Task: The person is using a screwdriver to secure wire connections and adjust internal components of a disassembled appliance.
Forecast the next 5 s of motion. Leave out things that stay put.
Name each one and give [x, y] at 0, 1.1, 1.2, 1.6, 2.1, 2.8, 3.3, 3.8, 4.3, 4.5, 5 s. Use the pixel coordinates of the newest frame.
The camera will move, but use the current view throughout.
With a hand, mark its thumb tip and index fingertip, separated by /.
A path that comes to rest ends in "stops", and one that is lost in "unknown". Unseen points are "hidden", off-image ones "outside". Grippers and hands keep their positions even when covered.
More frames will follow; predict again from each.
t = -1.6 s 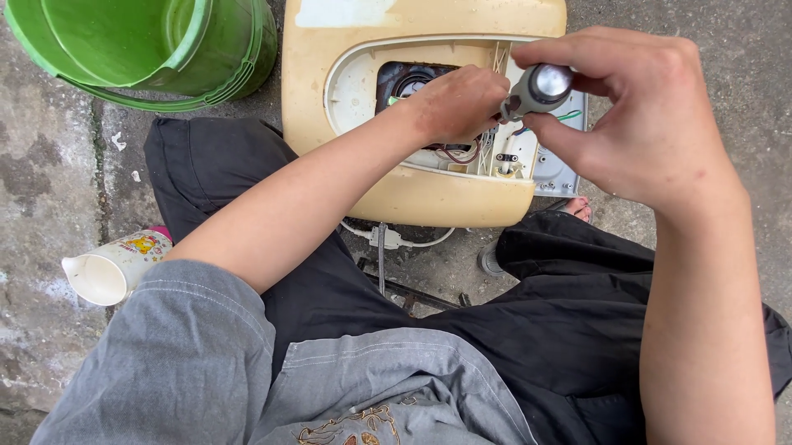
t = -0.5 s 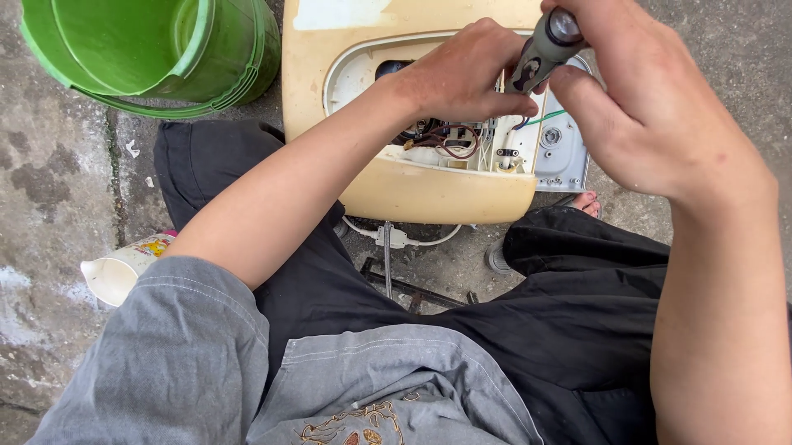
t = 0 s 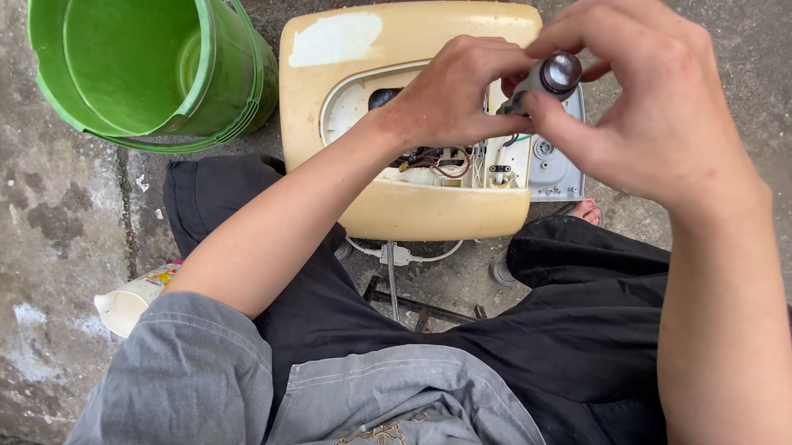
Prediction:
grey and blue screwdriver: [540, 87] [546, 101] [549, 99] [546, 97] [549, 100] [537, 99] [538, 98] [561, 99] [546, 102] stops
left hand: [534, 125]/[529, 99] [549, 148]/[566, 88] [550, 142]/[561, 95] [537, 142]/[547, 105] [531, 135]/[551, 101] [534, 138]/[554, 98] [526, 140]/[551, 104] [533, 137]/[553, 107] [549, 151]/[547, 115] [544, 162]/[557, 120] [536, 152]/[555, 115]
right hand: [548, 100]/[542, 55] [547, 78]/[589, 75] [549, 76]/[593, 73] [526, 98]/[593, 87] [571, 128]/[542, 77] [557, 132]/[538, 71] [552, 123]/[548, 85] [558, 112]/[580, 82] [551, 119]/[571, 78] [557, 139]/[565, 101] [538, 121]/[576, 102]

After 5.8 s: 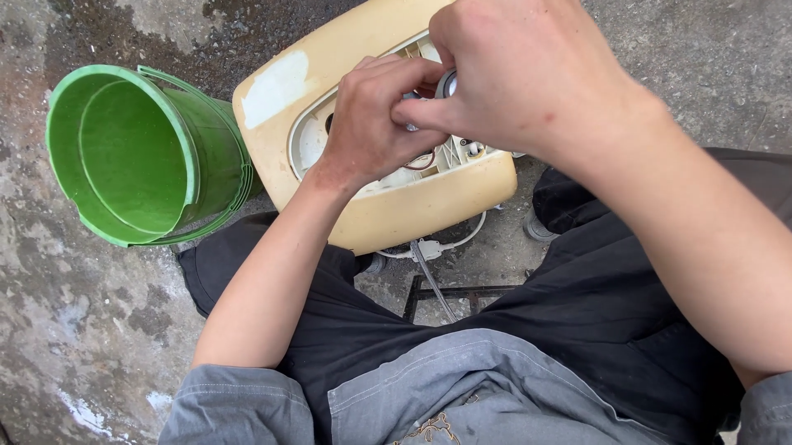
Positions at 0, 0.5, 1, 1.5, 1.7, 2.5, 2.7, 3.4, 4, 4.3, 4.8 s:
grey and blue screwdriver: [445, 87] [435, 94] [437, 96] [459, 76] [453, 86] [394, 57] [350, 29] [244, 46] [232, 52] [233, 48] [260, 27]
left hand: [443, 128]/[447, 92] [444, 148]/[452, 96] [453, 130]/[447, 89] [451, 123]/[457, 104] [445, 127]/[455, 108] [422, 87]/[424, 61] [386, 54]/[380, 19] [213, 40]/[236, 20] [213, 56]/[238, 35] [208, 49]/[234, 28] [222, 34]/[252, 26]
right hand: [418, 104]/[467, 71] [442, 120]/[454, 74] [452, 126]/[403, 79] [443, 85]/[480, 65] [434, 84]/[467, 69] unknown

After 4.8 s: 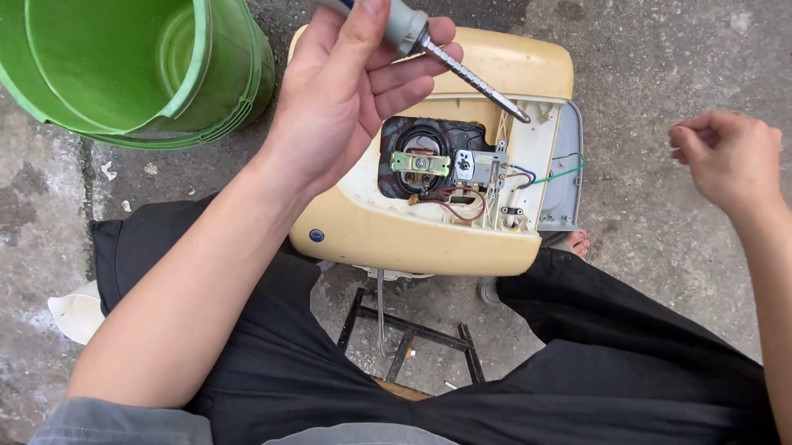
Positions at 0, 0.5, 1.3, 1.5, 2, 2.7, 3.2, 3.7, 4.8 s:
grey and blue screwdriver: [408, 30] [459, 52] [502, 88] [487, 90] [480, 93] [486, 97] [478, 105] [502, 117] [528, 143]
left hand: [364, 13]/[391, 14] [428, 31]/[456, 32] [521, 118]/[525, 93] [508, 103]/[514, 78] [500, 103]/[505, 82] [504, 111]/[508, 89] [497, 114]/[498, 97] [508, 151]/[512, 123] [522, 179]/[534, 131]
right hand: [675, 138]/[674, 143] [530, 178]/[523, 171] [518, 172]/[514, 165] [531, 162]/[525, 150] [507, 184]/[511, 179] [505, 185]/[511, 175] [509, 180]/[502, 174] [504, 178]/[506, 174] [521, 181]/[523, 182]

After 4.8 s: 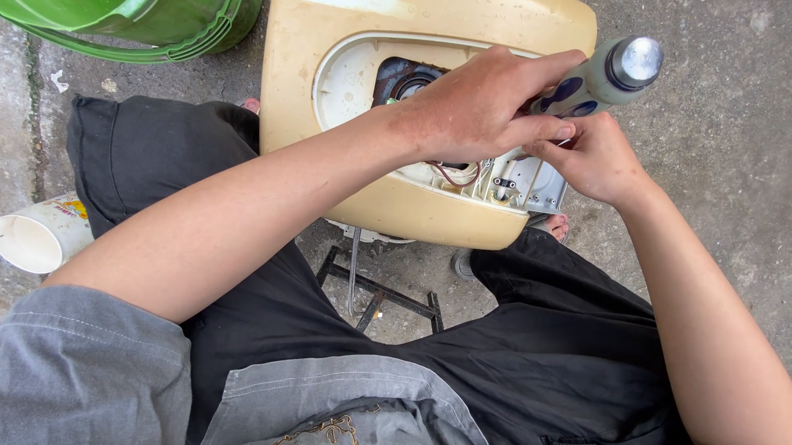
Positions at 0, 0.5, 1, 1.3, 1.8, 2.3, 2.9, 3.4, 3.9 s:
grey and blue screwdriver: [582, 89] [579, 113] [615, 84] [592, 104] [624, 99] [618, 67] [603, 61] [648, 68] [705, 49]
left hand: [566, 128]/[591, 76] [547, 143]/[590, 106] [643, 139]/[604, 105] [574, 131]/[611, 83] [585, 133]/[640, 82] [602, 97]/[621, 54] [651, 98]/[644, 68] [648, 92]/[656, 54] [703, 71]/[747, 28]
right hand: [541, 151]/[542, 153] [534, 143]/[530, 139] [528, 141]/[527, 130] [532, 134]/[533, 119] [538, 122]/[545, 99] [542, 122]/[541, 114] [540, 113]/[543, 114] [546, 118]/[546, 119] [544, 121]/[540, 118]

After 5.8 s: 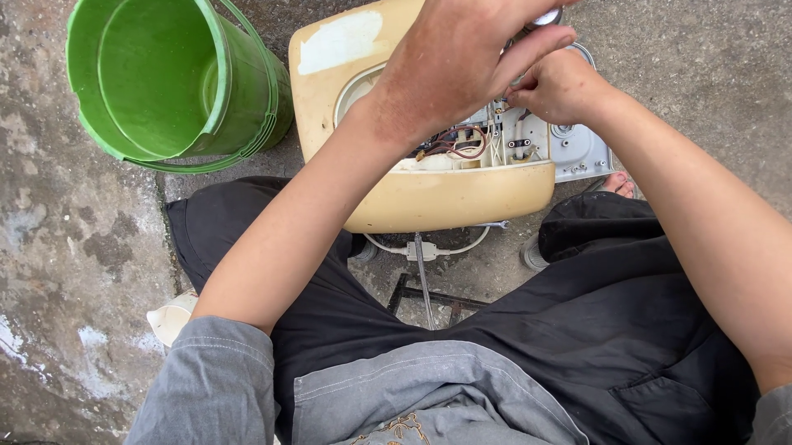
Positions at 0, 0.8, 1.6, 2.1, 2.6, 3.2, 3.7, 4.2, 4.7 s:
grey and blue screwdriver: [535, 25] [524, 35] [566, 52] hidden hidden hidden hidden [524, 40] [527, 55]
left hand: [566, 39]/[553, 15] [572, 12]/[542, 29] [610, 49]/[591, 27] [551, 46]/outside [550, 64]/outside [551, 49]/[553, 23] [534, 34]/outside [560, 33]/[520, 8] [554, 50]/[538, 0]
right hand: [517, 99]/[524, 107] [515, 106]/[510, 105] [515, 116]/[519, 117] [539, 170]/[542, 169] [530, 187]/[534, 184] [511, 117]/[516, 107] stops

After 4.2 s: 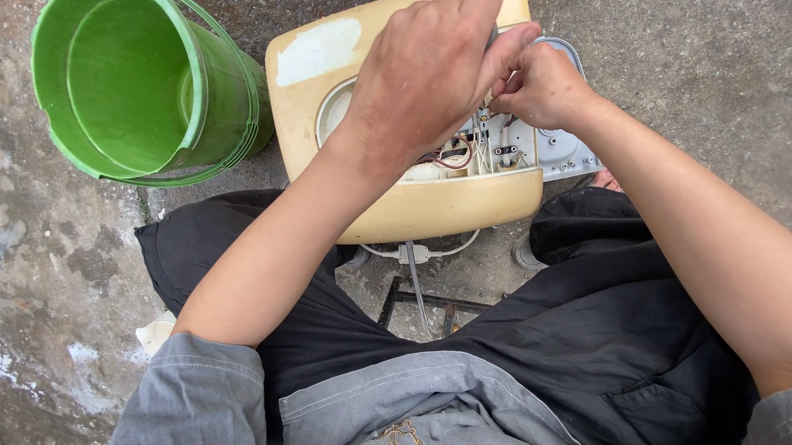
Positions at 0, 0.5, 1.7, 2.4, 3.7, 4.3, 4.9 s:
grey and blue screwdriver: [493, 40] [498, 55] [444, 48] [477, 70] [492, 87] [505, 70] [519, 79]
left hand: [529, 31]/[487, 6] [525, 48]/outside [460, 9]/[436, 5] [495, 57]/[469, 30] [482, 103]/[510, 43] [504, 85]/[542, 18] [521, 101]/[533, 47]
right hand: [500, 108]/[504, 103] [500, 110]/[503, 99] [499, 111]/[502, 104] [496, 116]/[496, 109] [500, 119]/[506, 112] [534, 107]/[497, 62] [524, 119]/[507, 92]

